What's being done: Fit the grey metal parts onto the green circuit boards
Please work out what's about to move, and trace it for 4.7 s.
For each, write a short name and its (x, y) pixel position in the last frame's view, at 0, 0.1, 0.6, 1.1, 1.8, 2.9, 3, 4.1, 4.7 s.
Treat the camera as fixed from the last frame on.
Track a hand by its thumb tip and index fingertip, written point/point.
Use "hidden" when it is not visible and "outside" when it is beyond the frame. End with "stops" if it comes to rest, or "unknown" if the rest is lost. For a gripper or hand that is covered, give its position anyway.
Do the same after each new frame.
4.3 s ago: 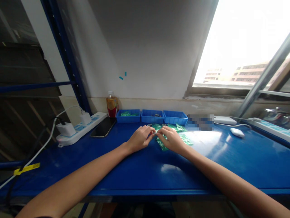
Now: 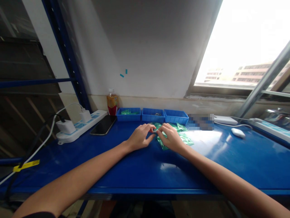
left hand: (155, 135)/(155, 130) (155, 135)/(155, 132) (154, 132)/(155, 131) (154, 132)/(154, 133) (150, 128)/(152, 124) (154, 130)/(155, 130) (154, 131)/(156, 131) (154, 132)/(155, 130) (153, 130)/(153, 132)
right hand: (158, 132)/(159, 135) (158, 131)/(159, 136) (157, 133)/(158, 134) (157, 134)/(156, 131) (164, 112)/(166, 113) (155, 134)/(155, 130) stops

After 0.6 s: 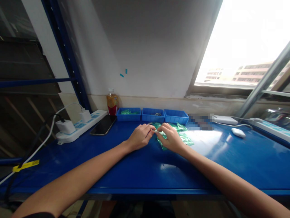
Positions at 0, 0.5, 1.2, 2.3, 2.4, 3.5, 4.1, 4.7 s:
left hand: (154, 132)/(155, 131) (154, 132)/(154, 133) (150, 128)/(152, 124) (154, 130)/(155, 130) (155, 131)/(156, 131) (154, 132)/(155, 130) (153, 130)/(153, 132) (154, 131)/(155, 127)
right hand: (157, 133)/(158, 134) (157, 134)/(156, 131) (164, 112)/(166, 113) (155, 134)/(155, 130) (156, 133)/(156, 131) (157, 132)/(156, 132) (156, 132)/(155, 131) (158, 125)/(159, 125)

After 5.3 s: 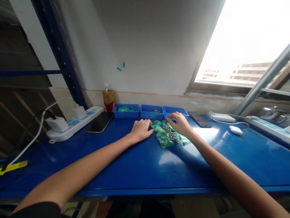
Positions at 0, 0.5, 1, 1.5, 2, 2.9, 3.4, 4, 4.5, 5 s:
small silver metal fitting: hidden hidden (157, 125) (157, 124) (157, 125) (155, 124) (156, 126) (156, 125) (155, 108) hidden
left hand: (155, 130)/(152, 126) (154, 125)/(152, 122) (157, 125)/(157, 126) (157, 123)/(157, 127) (156, 124)/(156, 128) (155, 122)/(155, 128) (157, 126)/(158, 125) (157, 126)/(157, 124) (154, 126)/(154, 123) (152, 127)/(150, 121)
right hand: (167, 119)/(167, 119) (157, 131)/(156, 126) (159, 128)/(159, 129) (159, 126)/(158, 126) (158, 128)/(158, 125) (157, 124)/(157, 120) (159, 125)/(159, 131) (159, 125)/(159, 128) (155, 110)/(157, 111) (159, 122)/(159, 123)

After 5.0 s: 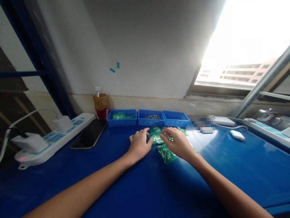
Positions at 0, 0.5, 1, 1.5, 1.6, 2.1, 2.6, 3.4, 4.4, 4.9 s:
small green plastic bag: (155, 136) (156, 134) (159, 132) (153, 133) (156, 131) (153, 131) (153, 122) (118, 118) stops
small green plastic bag: (167, 154) (167, 154) (167, 154) (167, 154) (167, 154) (167, 154) (167, 154) (167, 154) (164, 144) (151, 136)
left hand: (152, 138)/(149, 130) (156, 141)/(154, 137) (156, 138)/(159, 134) (152, 130)/(152, 131) (154, 133)/(153, 131) (148, 127)/(153, 136) (147, 123)/(145, 122) (118, 120)/(116, 115) (154, 143)/(154, 147) (147, 139)/(145, 137)
right hand: (160, 133)/(160, 133) (158, 137)/(160, 140) (162, 129)/(162, 128) (160, 139)/(153, 137) (158, 136)/(155, 137) (161, 135)/(154, 131) (162, 137)/(155, 134) (170, 151)/(163, 138) (166, 147)/(164, 146) (155, 141)/(154, 147)

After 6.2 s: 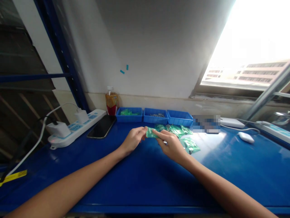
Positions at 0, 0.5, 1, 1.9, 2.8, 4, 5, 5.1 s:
small green plastic bag: (151, 133) (157, 132) (144, 118) (134, 114) (128, 114) stops
small green plastic bag: (191, 145) (191, 145) (191, 145) (190, 142) (156, 131) (159, 128) (153, 137) (154, 135)
left hand: (147, 128)/(148, 137) (152, 137)/(156, 135) (140, 119)/(140, 120) (133, 118)/(133, 113) (153, 132)/(155, 129) (157, 139)/(158, 135) (148, 126)/(149, 132) (149, 129)/(149, 130)
right hand: (158, 138)/(151, 131) (160, 130)/(161, 139) (161, 135)/(154, 127) (182, 129)/(186, 125) (159, 131)/(155, 137) (163, 131)/(159, 136) (161, 140)/(150, 135) (160, 140)/(150, 136)

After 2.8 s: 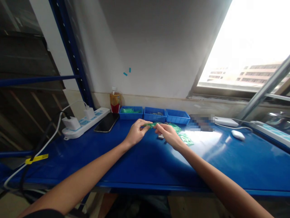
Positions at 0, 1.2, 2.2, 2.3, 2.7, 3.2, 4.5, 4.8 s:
small green plastic bag: (153, 125) (156, 123) (151, 130) (151, 128) (156, 126) (152, 127) (132, 112) (128, 111)
small green plastic bag: (182, 135) (182, 135) (182, 135) (182, 135) (182, 135) (182, 135) (181, 130) (162, 128)
left hand: (151, 127)/(153, 124) (154, 132)/(156, 130) (147, 121)/(148, 127) (148, 123)/(148, 125) (156, 136)/(157, 132) (150, 125)/(148, 123) (134, 116)/(132, 109) (155, 122)/(158, 130)
right hand: (156, 125)/(153, 131) (160, 126)/(157, 130) (158, 134)/(148, 129) (157, 133)/(149, 129) (158, 125)/(158, 133) (160, 132)/(151, 126) (182, 130)/(179, 125) (165, 127)/(160, 125)

